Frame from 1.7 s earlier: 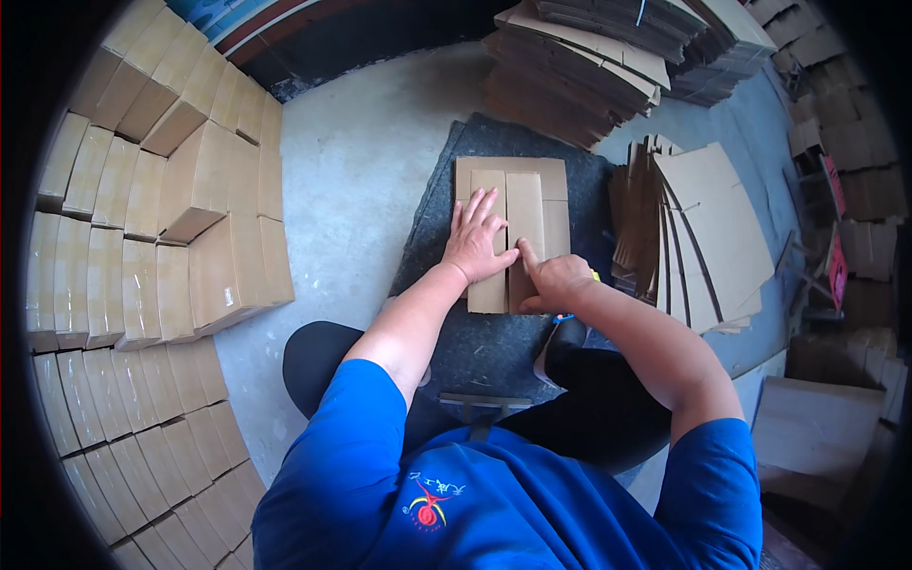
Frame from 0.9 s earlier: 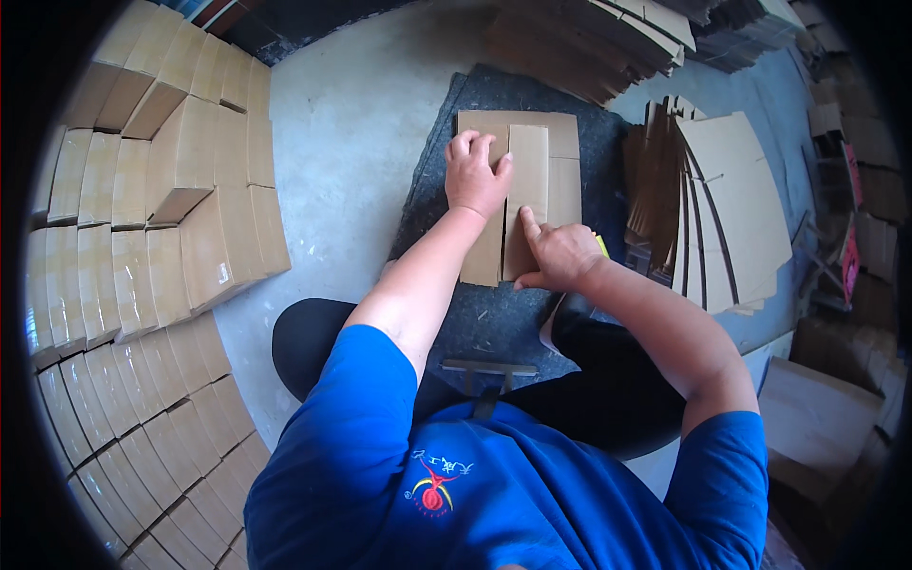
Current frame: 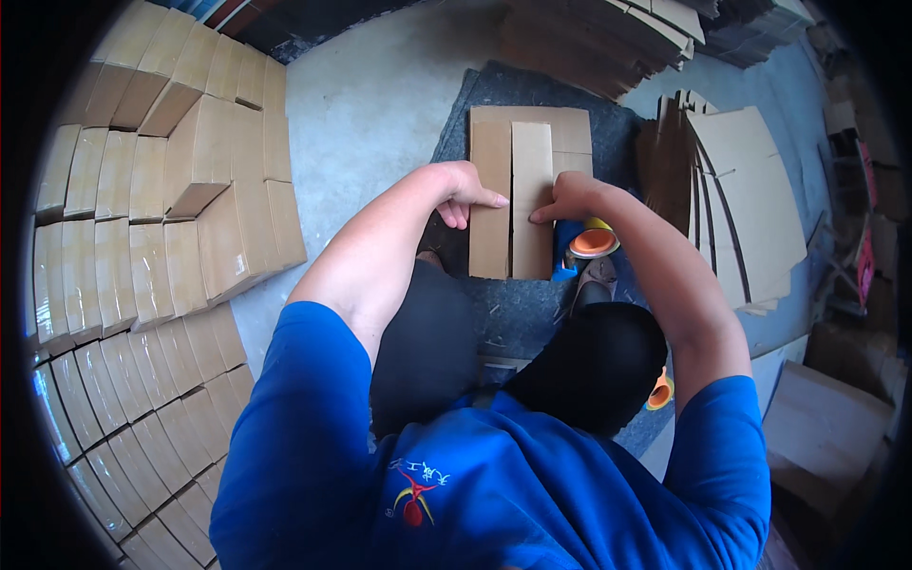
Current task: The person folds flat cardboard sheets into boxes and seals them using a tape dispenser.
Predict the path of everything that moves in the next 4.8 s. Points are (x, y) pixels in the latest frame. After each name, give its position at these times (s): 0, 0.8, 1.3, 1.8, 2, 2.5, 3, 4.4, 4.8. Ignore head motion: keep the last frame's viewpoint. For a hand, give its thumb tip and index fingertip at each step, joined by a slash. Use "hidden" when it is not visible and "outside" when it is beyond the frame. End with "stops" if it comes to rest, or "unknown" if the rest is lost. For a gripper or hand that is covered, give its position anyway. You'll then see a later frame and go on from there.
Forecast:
blue and orange tape dispenser: (584, 242) (580, 233) (582, 234) (595, 219) (617, 160) (583, 136) (570, 139) (576, 146) (628, 157)
left hand: (506, 205)/(472, 211) (501, 195)/(471, 215) (502, 195)/(468, 221) (502, 192)/(467, 220) (492, 153)/(475, 160) (498, 87)/(539, 117) (475, 128)/(486, 142) (519, 132)/(513, 137) (517, 132)/(508, 139)
right hand: (535, 224)/(563, 210) (535, 228)/(570, 219) (539, 231)/(573, 220) (578, 217)/(589, 201) (625, 159)/(631, 144) (616, 137)/(618, 123) (593, 127)/(599, 123) (589, 137)/(602, 136) (631, 150)/(644, 149)

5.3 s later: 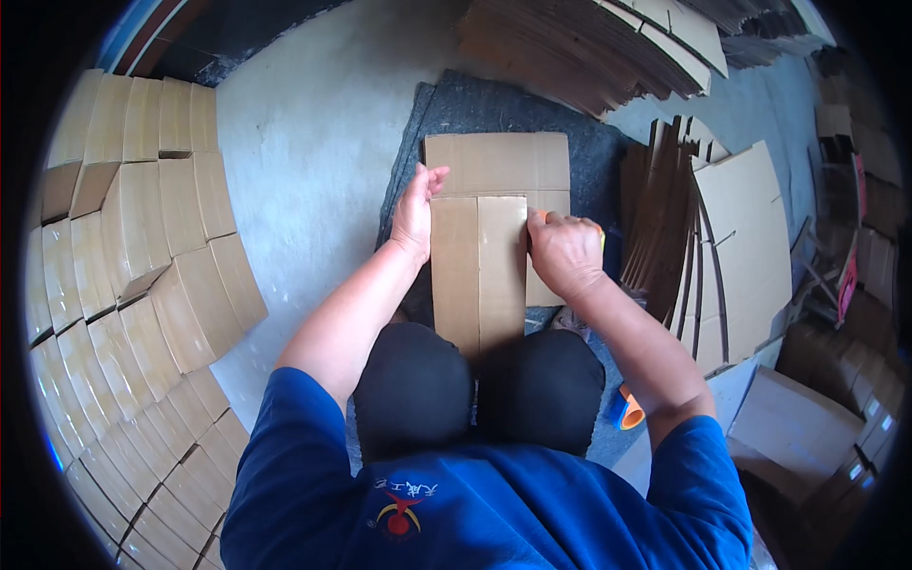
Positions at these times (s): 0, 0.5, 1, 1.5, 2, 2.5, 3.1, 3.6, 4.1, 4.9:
brown cardboard box: (479, 271) (485, 298) (485, 298) (485, 298) (485, 298) (485, 298) (485, 298) (491, 291) (487, 285) (487, 281)
blue and orange tape dispenser: (579, 234) (596, 210) (611, 314) (628, 428) (556, 359) (535, 349) (539, 335) (537, 337) (535, 343) (534, 350)
left hand: (422, 164)/(448, 170) (394, 188)/(383, 176) (514, 312)/(565, 316) (497, 447)/(556, 447) (414, 309)/(413, 308) (406, 287)/(404, 290) (447, 276)/(452, 275) (472, 352)/(473, 303) (499, 361)/(487, 297) (509, 365)/(504, 306)
right hand: (543, 232)/(543, 216) (621, 211)/(619, 209) (657, 324)/(659, 305) (673, 442)/(672, 412) (558, 358)/(580, 342) (541, 345)/(567, 333) (550, 338)/(570, 328) (546, 339)/(562, 322) (522, 359)/(532, 318) (537, 366)/(546, 322)

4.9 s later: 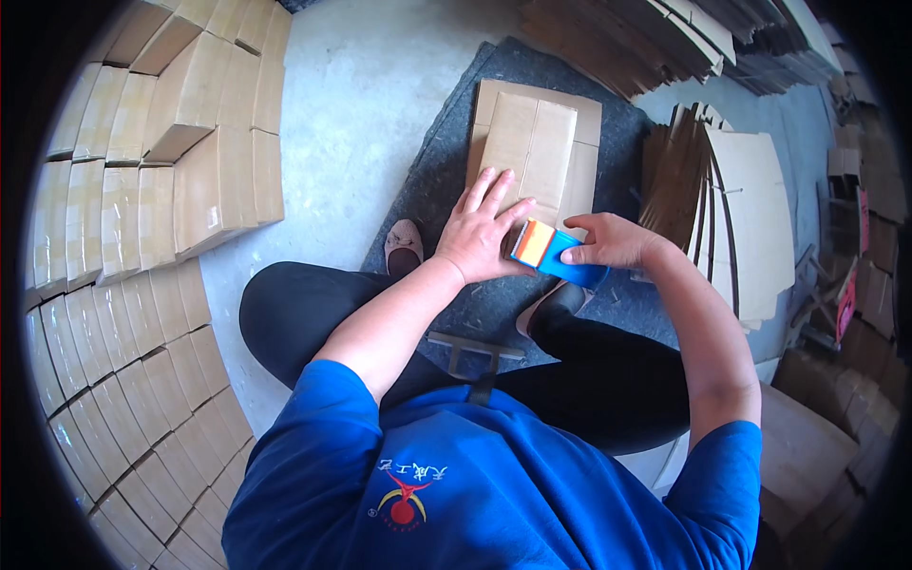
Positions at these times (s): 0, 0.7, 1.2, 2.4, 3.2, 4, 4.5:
brown cardboard box: (524, 168) (525, 182) (523, 181) (530, 187) (538, 199) stops
blue and orange tape dispenser: (557, 252) (607, 261) (592, 273) (648, 260) (631, 237) (560, 195) (539, 194)
left hand: (529, 270)/(535, 201) (521, 267)/(525, 199) (528, 264)/(526, 195) (458, 160)/(440, 168) (548, 171)/(595, 197) (445, 148)/(439, 158) (462, 167)/(461, 175)
right hand: (562, 257)/(569, 235) (608, 264)/(627, 254) (551, 262)/(558, 229) (611, 242)/(609, 233) (664, 251)/(664, 222) (570, 183)/(599, 189) (549, 187)/(582, 190)

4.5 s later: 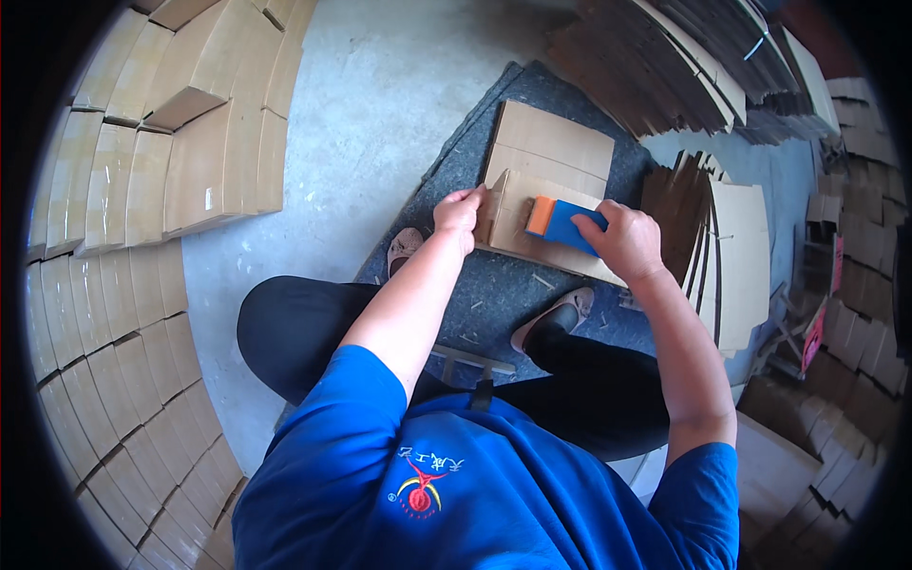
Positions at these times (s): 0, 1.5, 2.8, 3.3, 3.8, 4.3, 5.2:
brown cardboard box: (556, 228) (567, 229) hidden (569, 228) (558, 229) (562, 227) (184, 186)
blue and orange tape dispenser: (567, 225) (647, 259) (648, 266) (617, 275) hidden hidden (355, 179)
left hand: (483, 185)/(480, 191) (517, 185)/(490, 155) unknown
right hand: (579, 221)/(605, 227) (659, 258)/(670, 258) (650, 263)/(668, 264) (601, 277)/(605, 246) (610, 281)/(630, 243) (608, 276)/(634, 237) (312, 153)/(318, 96)

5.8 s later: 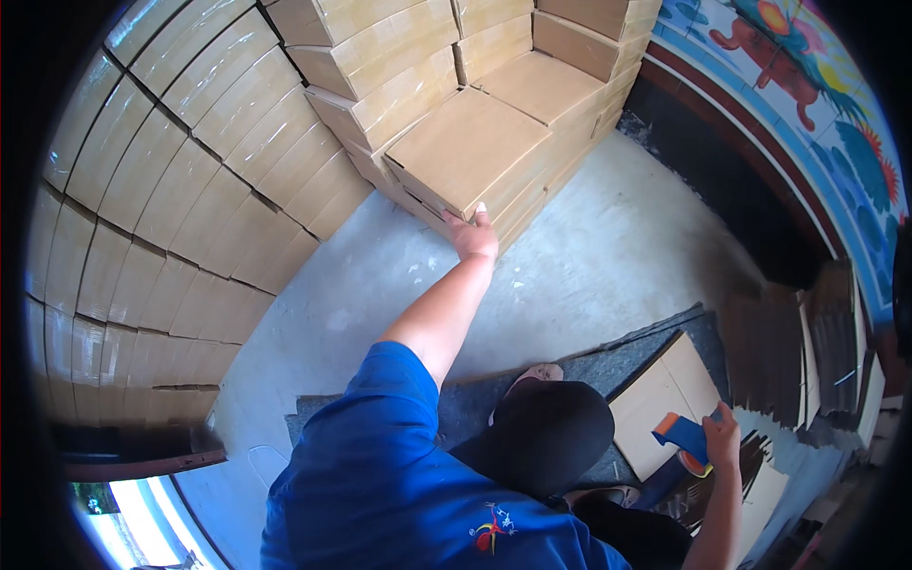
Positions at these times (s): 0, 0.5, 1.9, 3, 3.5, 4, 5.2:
blue and orange tape dispenser: (685, 440) (686, 471) (705, 516) (714, 511) (685, 484) (672, 484) (706, 478)
brown cardboard box blank: (663, 403) (663, 403) (642, 393) (673, 409) (676, 438) (664, 443) (669, 417)
left hand: (480, 205)/(441, 212) (476, 227)/(459, 184) (585, 409)/(577, 383) (629, 431)/(625, 437) (617, 488)/(635, 457) (673, 461)/(664, 448) (656, 427)/(658, 412)
right hand: (707, 422)/(721, 403) (712, 458)/(721, 446) (692, 531)/(714, 509) (702, 525)/(714, 511) (695, 463)/(691, 472) (682, 457)/(679, 463) (721, 437)/(715, 444)

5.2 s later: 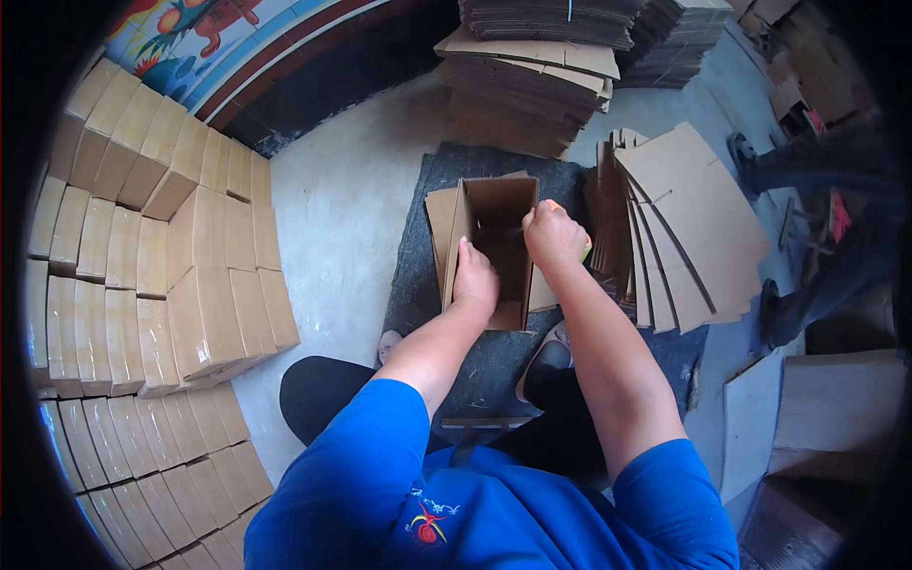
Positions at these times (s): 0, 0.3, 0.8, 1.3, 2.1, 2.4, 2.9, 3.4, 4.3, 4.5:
blue and orange tape dispenser: (583, 248) (591, 245) (583, 246) (579, 243) (581, 247) (563, 243) (577, 249) (562, 331) (549, 264) (548, 266)
left hand: (486, 277)/(480, 264) (506, 240)/(511, 229) (515, 218)/(507, 193) (493, 241)/(498, 209) (494, 274)/(490, 243) (475, 210)/(458, 194) (507, 209)/(483, 192) (497, 205)/(496, 186) (485, 239)/(496, 208) (474, 251)/(494, 211)
right hand: (535, 210)/(544, 219) (533, 212)/(544, 219) (528, 219)/(541, 226) (520, 212)/(535, 220) (522, 213)/(535, 215) (504, 215)/(519, 203) (497, 229)/(524, 199) (495, 339)/(506, 283) (514, 248)/(534, 235) (512, 252)/(531, 235)

